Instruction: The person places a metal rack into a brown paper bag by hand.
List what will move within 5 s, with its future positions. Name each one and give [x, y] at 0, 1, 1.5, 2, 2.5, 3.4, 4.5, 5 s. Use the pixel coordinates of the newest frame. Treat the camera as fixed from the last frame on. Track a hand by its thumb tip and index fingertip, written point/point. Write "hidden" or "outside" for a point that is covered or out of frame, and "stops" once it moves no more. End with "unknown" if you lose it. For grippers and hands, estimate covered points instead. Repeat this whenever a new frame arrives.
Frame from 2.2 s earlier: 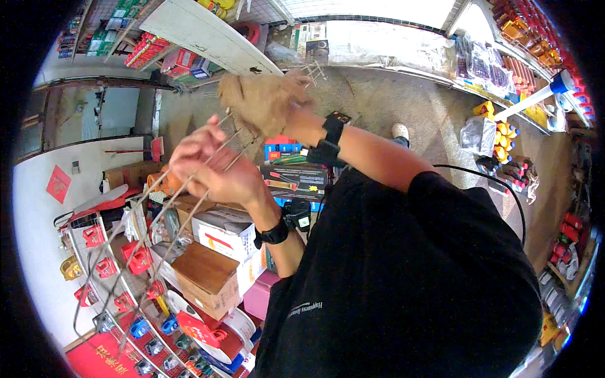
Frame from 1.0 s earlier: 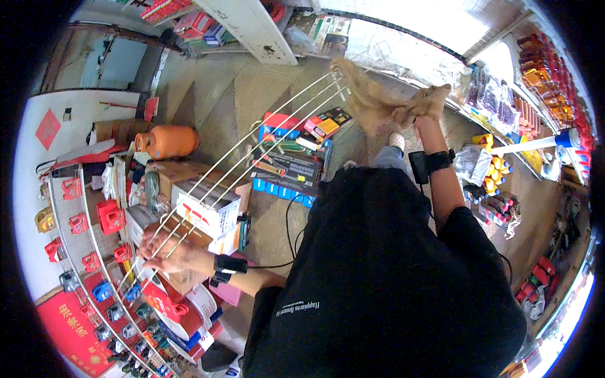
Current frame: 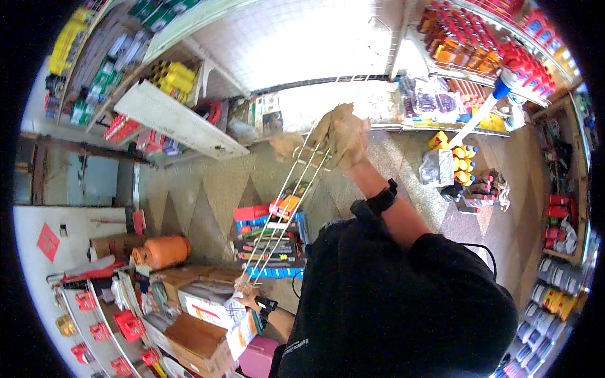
white metal wire rack: [288, 203] [360, 86] [375, 87] [411, 130] [416, 98] [422, 98] [410, 147] [407, 165]
brown cloth rag: [338, 135] [388, 149] [434, 111] [429, 80] [445, 76] [450, 85] [423, 136] [405, 143]
left hand: [231, 299]/[235, 290] [396, 111]/[397, 91] [406, 100]/[413, 102] [418, 125]/[421, 113] [413, 126]/[408, 125] [416, 126]/[408, 114] [385, 155]/[377, 146] [359, 143]/[362, 153]
right hand: [330, 128]/[325, 132] [363, 142]/[366, 142] [449, 89]/[433, 85] [414, 103]/[429, 77] [431, 58]/[433, 50] [445, 80]/[445, 75] [409, 129]/[417, 115] [417, 123]/[418, 118]

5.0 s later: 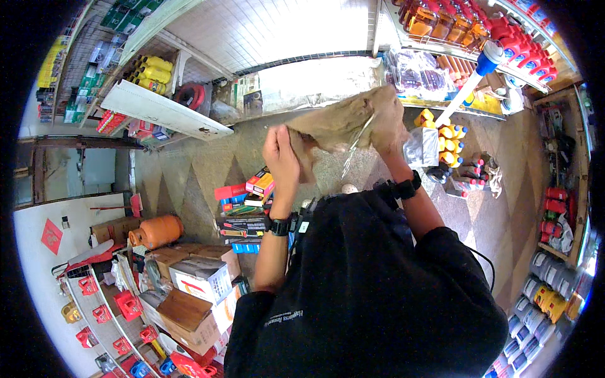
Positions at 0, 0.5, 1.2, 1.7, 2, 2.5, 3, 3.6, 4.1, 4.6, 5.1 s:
white metal wire rack: [355, 146] [350, 137] [352, 145] [356, 151] [352, 153] [357, 139] [346, 143] [308, 169] [326, 135] [318, 125] [312, 160]
brown cloth rag: [345, 123] [367, 113] [359, 119] [361, 124] [356, 122] [359, 144] [353, 151] [335, 139] [332, 145] [319, 148] [329, 154]
left hand: [282, 128]/[289, 137] [349, 111]/[343, 108] [332, 97]/[332, 94] [333, 103]/[336, 104] [328, 107]/[332, 105] [339, 143]/[335, 133] [326, 138]/[326, 131] [302, 114]/[309, 112] [299, 122]/[305, 123] [288, 124]/[293, 117] [302, 128]/[308, 123]
right hand: [365, 100]/[369, 95] [345, 110]/[356, 96] [349, 123]/[346, 112] [350, 123]/[346, 114] [345, 122]/[343, 119] [350, 138]/[347, 132] [352, 141]/[351, 137] [339, 150]/[338, 137] [334, 146]/[334, 140] [325, 152]/[320, 142] [323, 146]/[330, 136]

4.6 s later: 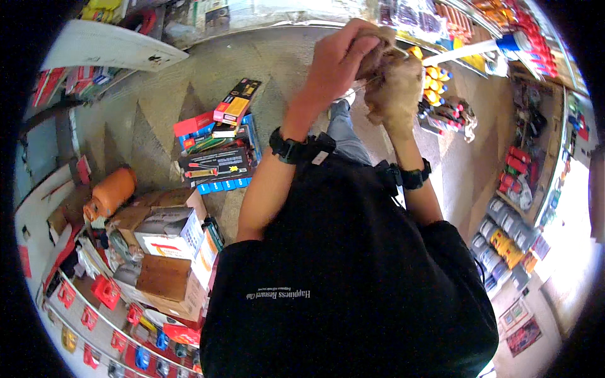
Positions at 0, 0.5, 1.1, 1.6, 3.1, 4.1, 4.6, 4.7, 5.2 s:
white metal wire rack: [395, 51] [380, 90] [396, 79] [372, 77] [342, 91] [356, 105] [371, 132] [369, 134] [356, 101]
brown cloth rag: [389, 77] [408, 89] [402, 91] [380, 83] [433, 90] [434, 68] [494, 95] [502, 110] [504, 111]
left hand: [376, 41]/[373, 32] [397, 52]/[396, 46] [387, 58]/[389, 52] [332, 36]/[335, 34] [341, 66]/[359, 64] [352, 102]/[369, 92] [356, 145]/[374, 138] [355, 156]/[370, 147] [363, 100]/[374, 83]
right hand: [379, 80]/[375, 67] [387, 75]/[398, 66] [387, 74]/[398, 64] [366, 79]/[383, 65] [445, 107]/[455, 88] [427, 89]/[452, 68] [544, 118]/[535, 89] [533, 115]/[546, 104] [524, 113]/[523, 100]

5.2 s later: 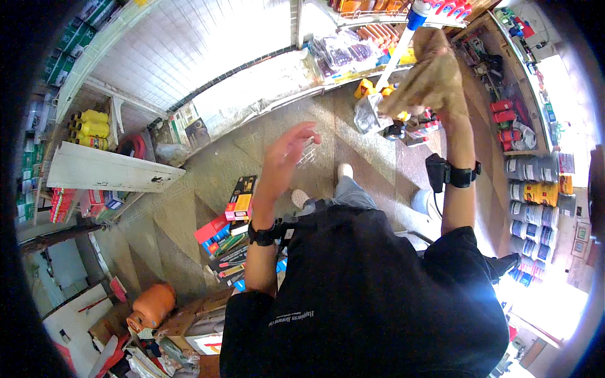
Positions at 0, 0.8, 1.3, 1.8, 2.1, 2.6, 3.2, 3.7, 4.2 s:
white metal wire rack: [306, 151] [328, 123] [377, 101] [414, 86] [440, 109] [394, 88] [395, 110] [406, 114] [403, 90]
brown cloth rag: [427, 78] [388, 79] [384, 102] [364, 107] [396, 106] [419, 92] [415, 122] [410, 124] [395, 91]
left hand: [309, 147]/[313, 131] [320, 94]/[321, 88] [374, 80]/[375, 75] [422, 80]/[419, 75] [444, 100]/[443, 88] [387, 61]/[384, 47] [402, 98]/[400, 83] [412, 112]/[415, 100] [392, 61]/[391, 67]
right hand: [440, 65]/[434, 56] [418, 77]/[410, 68] [410, 96]/[406, 85] [357, 131]/[350, 116] [381, 110]/[370, 98] [410, 74]/[403, 65] [386, 100]/[388, 87] [396, 104]/[386, 104] [386, 89]/[383, 71]

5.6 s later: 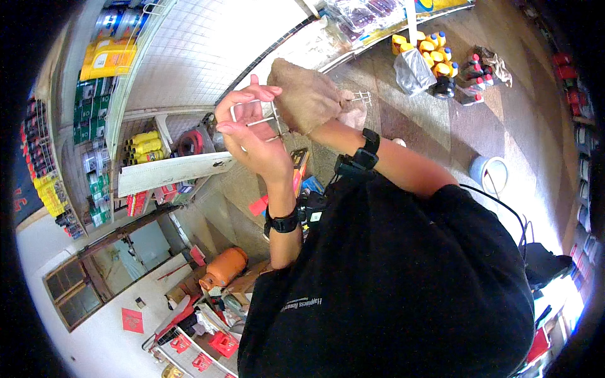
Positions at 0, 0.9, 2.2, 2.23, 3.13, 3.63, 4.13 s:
white metal wire rack: [272, 115] [299, 117] [295, 83] [294, 84] [387, 110] [286, 86] [317, 122]
brown cloth rag: [307, 96] [324, 100] [345, 88] [341, 89] [320, 87] [327, 97] [332, 126]
left hand: [216, 130]/[251, 93] [257, 110]/[278, 94] [266, 71]/[277, 58] [266, 70]/[278, 56] [259, 63]/[267, 47] [253, 77]/[265, 65] [267, 110]/[256, 100]
right hand: [275, 95]/[281, 97] [302, 94]/[305, 90] [325, 94]/[322, 75] [319, 94]/[316, 74] [312, 92]/[312, 87] [307, 93]/[314, 93] [319, 116]/[343, 101]

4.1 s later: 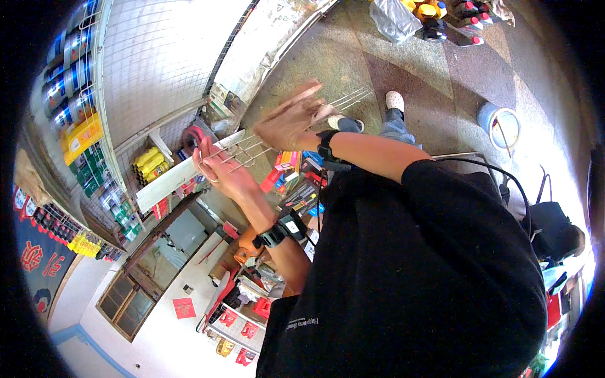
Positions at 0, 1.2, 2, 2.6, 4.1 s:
white metal wire rack: [257, 145] [225, 207] [225, 229] [229, 206] [218, 259]
brown cloth rag: [291, 121] [273, 104] [289, 108] [292, 88] [296, 111]
left hand: [204, 160]/[196, 147] [183, 260]/[188, 232] [191, 284]/[189, 236] [200, 232]/[212, 202] [192, 328]/[189, 286]
right hand: [277, 112]/[296, 92] [255, 113]/[249, 99] [251, 106]/[257, 106] [263, 77]/[270, 67] [266, 131]/[268, 125]

